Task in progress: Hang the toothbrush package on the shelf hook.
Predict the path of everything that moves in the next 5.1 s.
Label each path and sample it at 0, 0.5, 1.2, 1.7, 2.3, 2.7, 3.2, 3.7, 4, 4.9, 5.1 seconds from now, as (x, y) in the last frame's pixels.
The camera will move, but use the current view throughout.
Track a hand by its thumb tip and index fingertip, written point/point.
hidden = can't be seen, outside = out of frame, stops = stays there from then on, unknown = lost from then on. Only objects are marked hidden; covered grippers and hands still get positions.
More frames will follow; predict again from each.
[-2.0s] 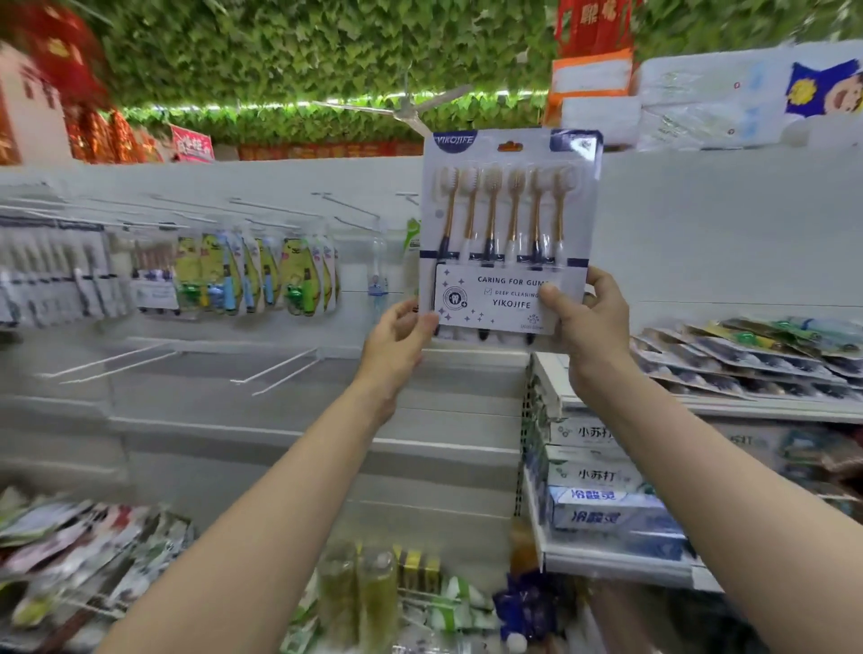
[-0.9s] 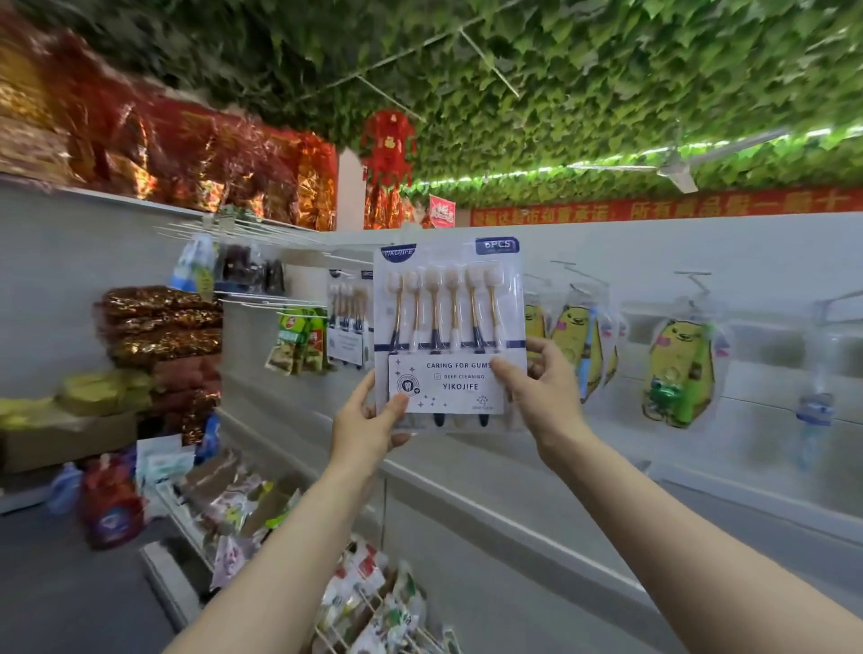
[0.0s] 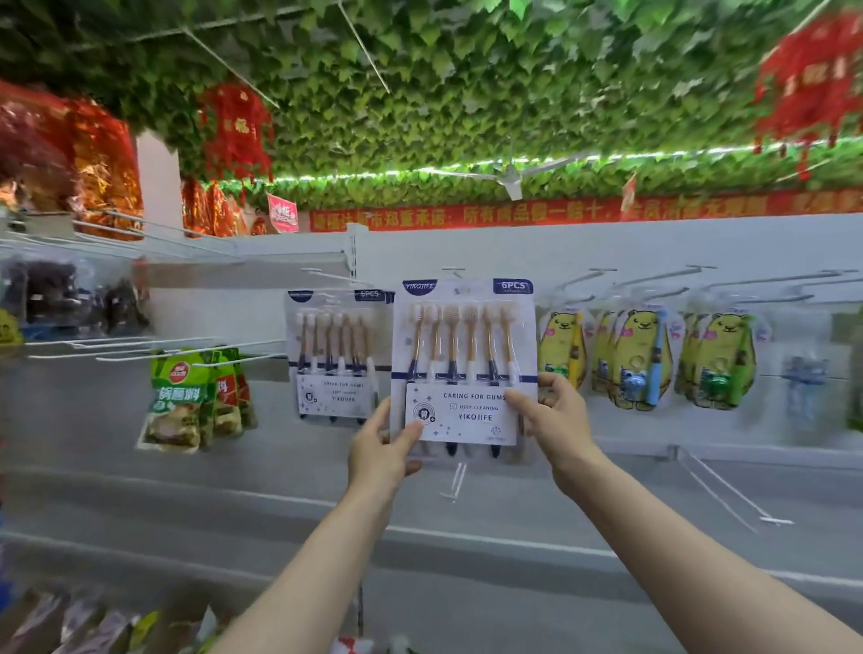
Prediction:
white six-pack of toothbrushes: (464, 367) (459, 363) (469, 351) (469, 348) (468, 349) (468, 349) (468, 349) hidden hidden hidden hidden
left hand: (419, 425)/(390, 396) (422, 412)/(400, 389) (439, 390)/(421, 373) (440, 385)/(420, 368) (444, 400)/(411, 396) (487, 433)/(469, 391) (792, 487)/(746, 418) outside outside outside outside
right hand: (508, 391)/(522, 378) (500, 381)/(512, 370) (498, 368)/(510, 361) (496, 368)/(506, 361) (497, 384)/(522, 371) (561, 437)/(567, 399) outside outside outside outside outside

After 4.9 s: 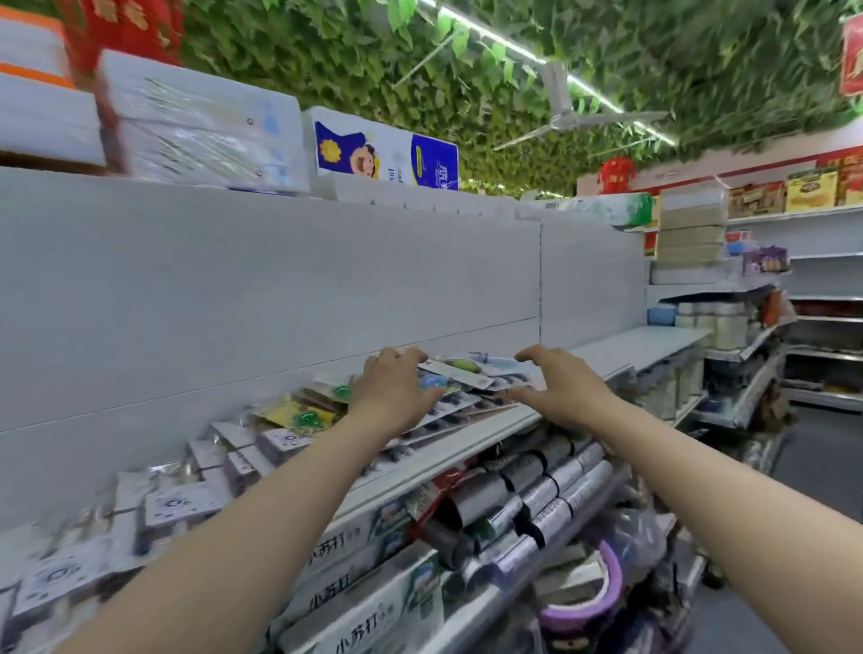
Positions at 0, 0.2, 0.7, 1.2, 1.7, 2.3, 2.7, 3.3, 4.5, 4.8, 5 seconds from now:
blue toothbrush in slim clear case: (496, 367) (496, 367) (496, 367) (486, 355) (510, 334) (517, 315) (493, 306) (330, 342) hidden hidden hidden
yellow bear pack with green toothbrush: (458, 369) (458, 369) (458, 369) (467, 372) (487, 369) (472, 347) (459, 334) (203, 403) hidden hidden hidden
left hand: (443, 385)/(423, 354) (466, 372)/(442, 350) (471, 356)/(442, 356) (484, 357)/(451, 373) (512, 353)/(478, 358) (489, 346)/(471, 351) (471, 321)/(453, 336) (247, 436)/(219, 431) unknown
right hand: (507, 387)/(517, 354) (525, 370)/(528, 346) (512, 352)/(508, 342) (498, 356)/(492, 350) (520, 342)/(517, 343) (521, 323)/(513, 316) (492, 316)/(482, 314) (324, 357)/(311, 351) unknown

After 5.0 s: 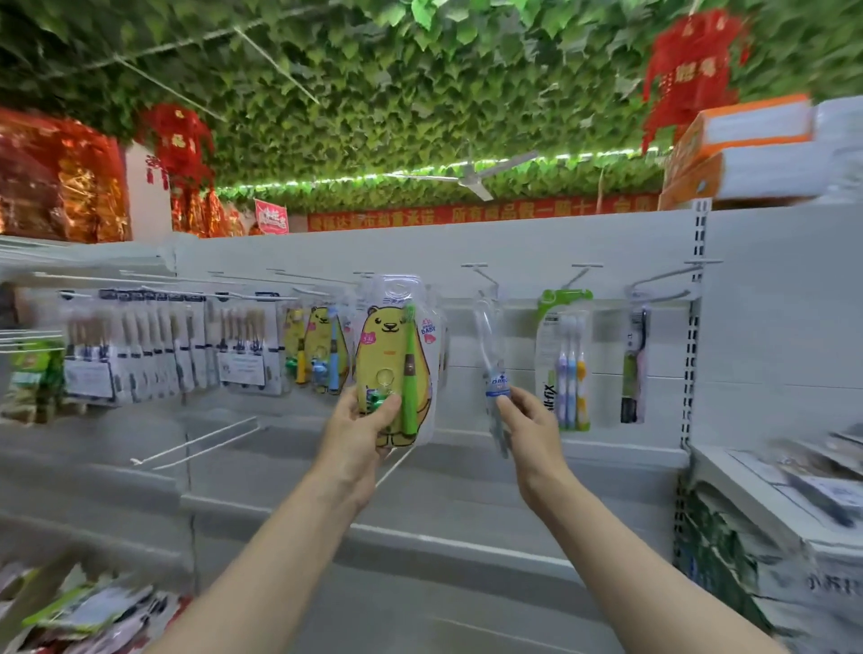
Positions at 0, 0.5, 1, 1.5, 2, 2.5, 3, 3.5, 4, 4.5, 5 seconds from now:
blue toothbrush in slim clear case: (495, 378) (502, 376) (496, 365) (499, 359) (487, 355) (487, 344) stops
yellow bear pack with green toothbrush: (395, 361) (406, 374) (435, 370) (442, 371) (406, 383) (333, 381) (364, 358) (394, 352) (409, 347) (408, 349) (402, 348)
left hand: (401, 399)/(393, 380) (410, 410)/(407, 395) (436, 404)/(431, 389) (444, 401)/(438, 386) (406, 418)/(404, 403) (332, 415)/(336, 400) (358, 386)/(367, 373) (389, 377)/(394, 370) (405, 375)/(406, 373) (405, 375)/(406, 372) (387, 376)/(367, 363)
right hand: (498, 398)/(494, 390) (501, 396)/(495, 390) (491, 384)/(489, 381) (495, 379)/(496, 373) (471, 369)/(479, 367) (350, 356)/(364, 350) (375, 329)/(399, 318) (406, 330)/(423, 319) (424, 329)/(434, 323) (424, 330)/(434, 324) (420, 346)/(448, 331)

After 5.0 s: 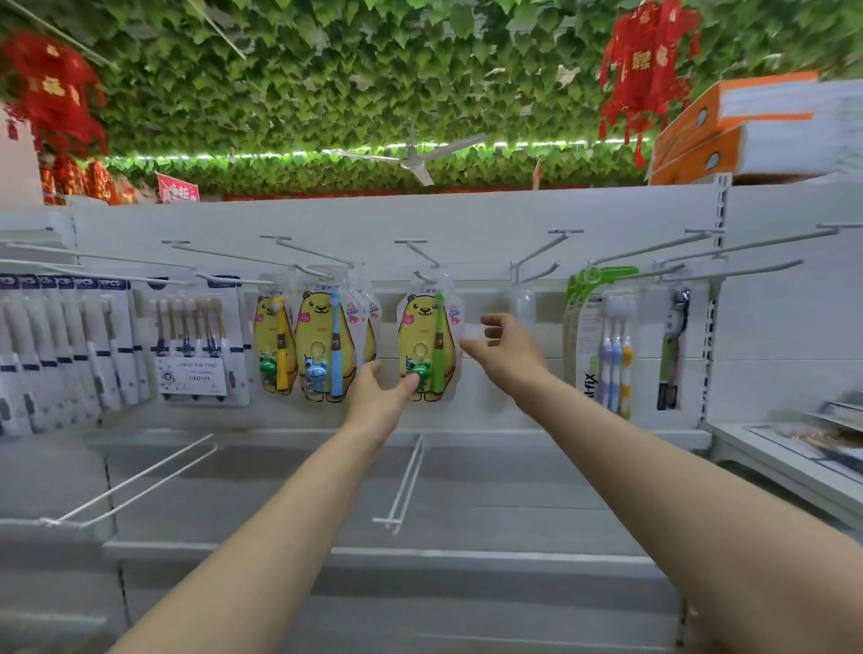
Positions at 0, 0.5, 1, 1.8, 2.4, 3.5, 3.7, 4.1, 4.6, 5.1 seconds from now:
left hand: (418, 376)/(382, 361) (476, 476)/(452, 403) outside/(791, 475) outside outside outside outside outside outside outside
right hand: (459, 336)/(483, 317) (573, 464)/(558, 391) outside outside outside outside outside outside outside outside

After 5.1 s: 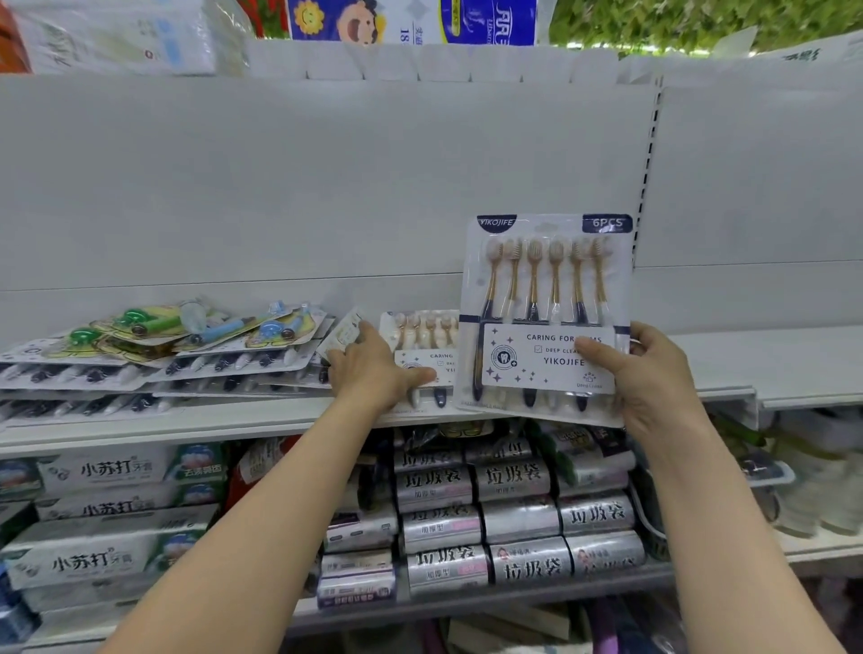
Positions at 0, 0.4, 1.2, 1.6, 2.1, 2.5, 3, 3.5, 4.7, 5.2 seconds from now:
white six-pack of toothbrushes: (546, 318) (575, 342) (336, 316) outside outside outside outside outside outside outside
white six-pack of toothbrushes: (429, 360) (440, 334) (36, 319) outside outside outside hidden hidden outside hidden
left hand: (434, 367)/(359, 322) (445, 370)/(402, 351) outside outside outside unknown
right hand: (572, 342)/(597, 323) (602, 372)/(623, 356) (351, 352)/(374, 332) outside outside outside outside outside outside outside

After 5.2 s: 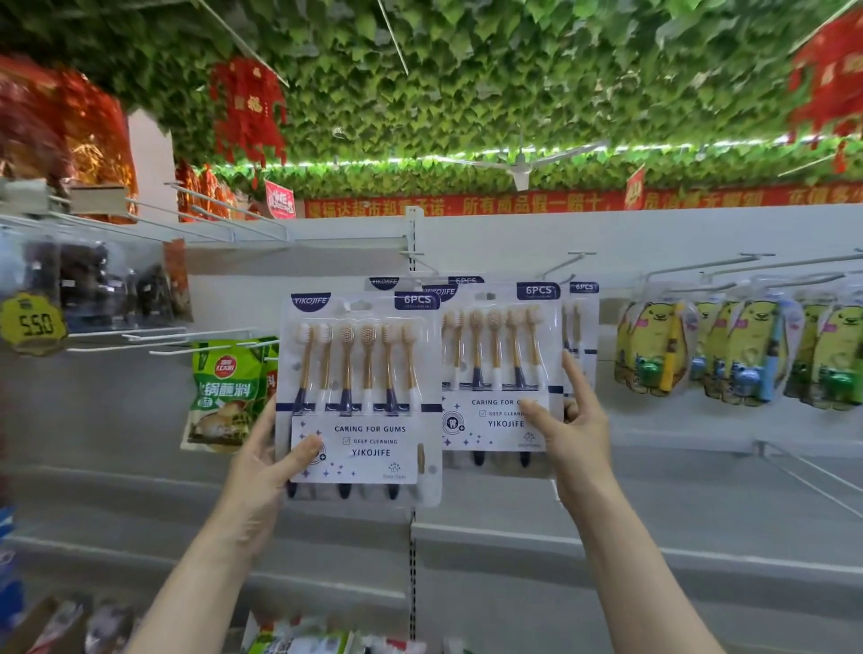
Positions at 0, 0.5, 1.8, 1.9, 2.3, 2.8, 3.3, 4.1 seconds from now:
white six-pack of toothbrushes: (496, 379) (441, 354) hidden hidden hidden hidden hidden hidden
white six-pack of toothbrushes: (359, 398) (329, 399) (493, 372) (527, 368) (577, 364) (576, 357) (564, 348) (554, 341)
left hand: (331, 454)/(295, 387) (296, 449)/(268, 394) (463, 423)/(425, 366) (496, 415)/(452, 359) (545, 402)/(515, 354) (545, 391)/(519, 352) (540, 378)/(501, 350) (529, 369)/(497, 338)
right hand: (518, 400)/(562, 350) (467, 374)/(503, 326) (541, 356)/(575, 316) (568, 353)/(614, 308) (611, 348)/(654, 302) (604, 346)/(642, 301) (588, 347)/(626, 303) (572, 342)/(599, 311)

